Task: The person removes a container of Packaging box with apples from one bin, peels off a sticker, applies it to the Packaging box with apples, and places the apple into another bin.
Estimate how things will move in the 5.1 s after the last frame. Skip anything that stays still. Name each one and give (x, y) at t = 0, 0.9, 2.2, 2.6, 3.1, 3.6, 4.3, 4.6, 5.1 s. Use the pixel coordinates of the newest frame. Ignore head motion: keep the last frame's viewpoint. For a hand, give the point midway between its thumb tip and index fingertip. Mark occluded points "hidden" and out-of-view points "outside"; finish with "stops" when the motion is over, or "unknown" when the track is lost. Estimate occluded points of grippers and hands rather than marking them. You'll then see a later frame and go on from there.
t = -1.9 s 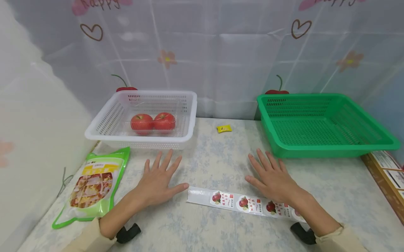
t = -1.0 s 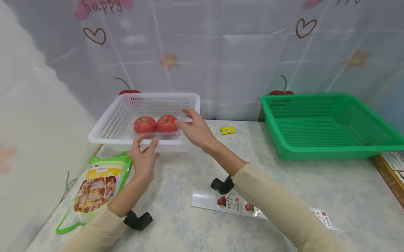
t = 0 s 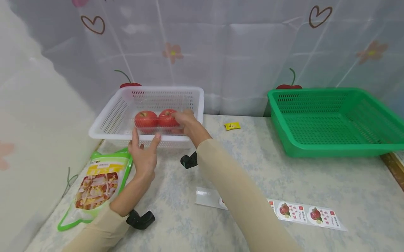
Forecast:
clear plastic box with two red apples: (157, 118) (155, 115) (189, 101) (215, 110) (242, 118) (241, 136) (239, 141) stops
right hand: (179, 114) (172, 113) (220, 104) (251, 115) (278, 125) (279, 140) (276, 145) stops

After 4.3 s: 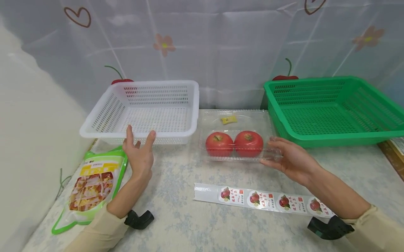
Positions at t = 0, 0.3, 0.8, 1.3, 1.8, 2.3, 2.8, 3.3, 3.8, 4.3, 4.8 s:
right hand: (273, 139) (274, 141) (275, 140) (279, 146) (255, 174) (226, 190) (224, 190) (225, 193) (225, 191) (232, 195) (228, 194)

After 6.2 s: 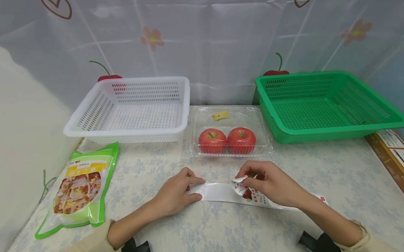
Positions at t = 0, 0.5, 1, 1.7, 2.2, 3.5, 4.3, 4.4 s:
white sticker with apple picture: (240, 185) (235, 146) (227, 126) (228, 128) stops
left hand: (204, 189) (204, 189) (203, 169) (203, 141) stops
right hand: (242, 182) (241, 145) (231, 124) (230, 127) (236, 129) (226, 128) (228, 125) (228, 125)

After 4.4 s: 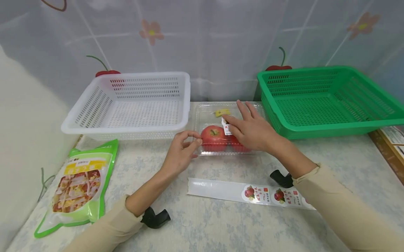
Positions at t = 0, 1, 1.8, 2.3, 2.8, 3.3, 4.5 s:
right hand: (229, 122) (235, 121) (233, 128) (233, 135) (235, 137) (229, 138) (234, 135)

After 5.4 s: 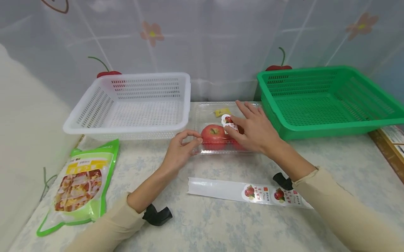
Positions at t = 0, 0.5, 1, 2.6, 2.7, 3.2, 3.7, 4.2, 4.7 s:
clear plastic box with two red apples: (230, 129) (230, 129) (230, 129) (232, 129) (232, 129) (232, 129) (233, 132) (239, 130) (256, 105)
white sticker with apple picture: (229, 124) (229, 124) (229, 124) (230, 123) (230, 123) (231, 123) (233, 125) (236, 123) (253, 96)
left hand: (203, 139) (203, 139) (204, 139) (203, 130) (204, 130) (205, 128) (205, 132) (203, 133) (218, 107)
right hand: (229, 124) (229, 124) (234, 132) (395, 108) (398, 114) (369, 114) stops

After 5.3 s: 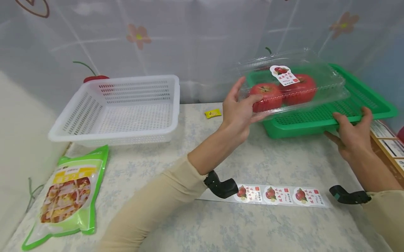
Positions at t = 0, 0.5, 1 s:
clear plastic box with two red apples: (287, 84) (311, 85) (306, 98)
white sticker with apple picture: (284, 75) (311, 75) (306, 90)
left hand: (256, 84) (286, 80) (289, 92)

